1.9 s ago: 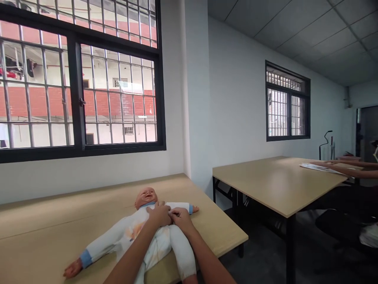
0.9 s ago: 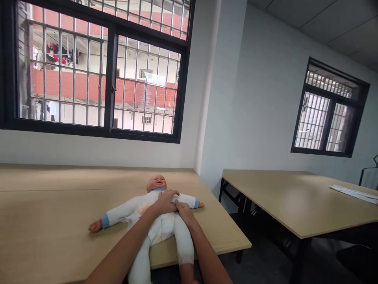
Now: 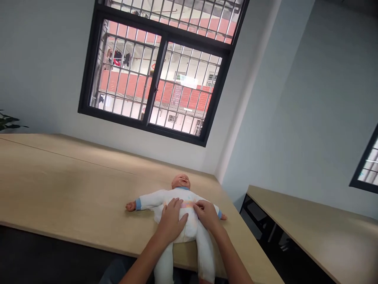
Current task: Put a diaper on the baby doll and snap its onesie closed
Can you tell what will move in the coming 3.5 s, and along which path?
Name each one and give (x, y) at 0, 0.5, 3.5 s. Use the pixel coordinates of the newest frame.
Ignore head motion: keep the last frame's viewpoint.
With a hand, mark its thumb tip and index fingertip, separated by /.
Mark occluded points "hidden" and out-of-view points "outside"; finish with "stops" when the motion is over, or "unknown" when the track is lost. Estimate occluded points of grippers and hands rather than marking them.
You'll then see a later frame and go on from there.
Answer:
white printed diaper: (185, 222) (179, 223) (178, 219)
left hand: (183, 213)/(182, 201) (169, 226)/(161, 222) unknown
right hand: (194, 206)/(191, 210) (167, 204)/(171, 204) (175, 189)/(178, 195)

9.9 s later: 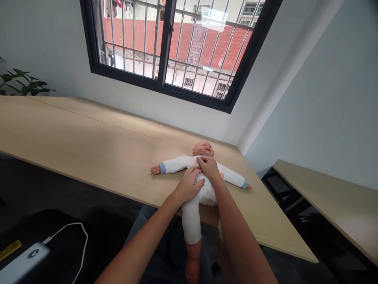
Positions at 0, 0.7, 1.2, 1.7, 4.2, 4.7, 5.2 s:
left hand: (203, 180)/(207, 173) (203, 180)/(207, 173) (203, 180)/(206, 173) (202, 179)/(206, 173) (204, 209)/(210, 207) (216, 184)/(216, 169) (194, 181)/(198, 177)
right hand: (199, 158)/(198, 165) (199, 158)/(201, 166) (199, 159)/(199, 166) (199, 159)/(199, 166) (206, 155)/(204, 161) (222, 177)/(218, 175) (231, 188)/(229, 185)

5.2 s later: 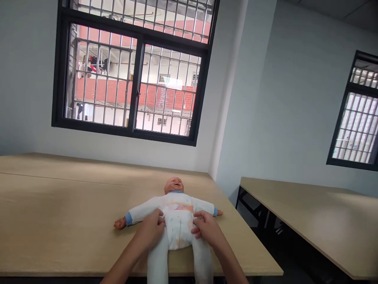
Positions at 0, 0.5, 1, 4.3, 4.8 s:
left hand: (161, 223)/(165, 218) (171, 222)/(170, 214) (166, 215)/(168, 211) unknown
right hand: (194, 221)/(194, 218) (188, 219)/(189, 218) (193, 215)/(191, 218) (188, 214)/(189, 211) (189, 220)/(191, 218)

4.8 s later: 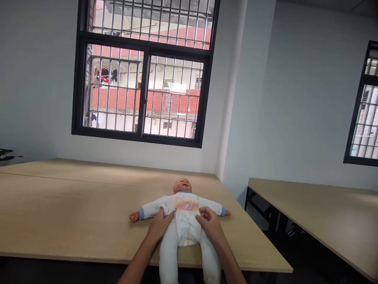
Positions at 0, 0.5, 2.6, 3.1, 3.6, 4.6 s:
white printed diaper: (187, 221) (189, 224) (191, 223) (191, 222) (189, 219) (193, 232)
left hand: (173, 212)/(170, 214) (174, 212)/(169, 214) (172, 214)/(172, 212) (173, 213)/(173, 205) (194, 217)/(192, 206) (201, 226)/(194, 212)
right hand: (197, 216)/(199, 214) (200, 226)/(201, 224) (205, 234)/(204, 232) (202, 222)/(202, 227) (190, 219)/(191, 207) (207, 226)/(204, 216)

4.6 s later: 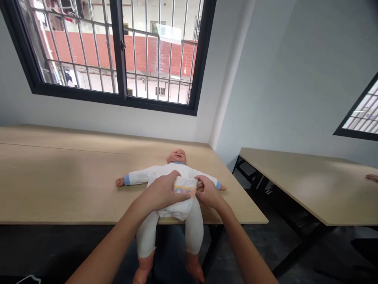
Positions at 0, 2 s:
left hand: (188, 193)/(182, 180) (173, 203)/(179, 181)

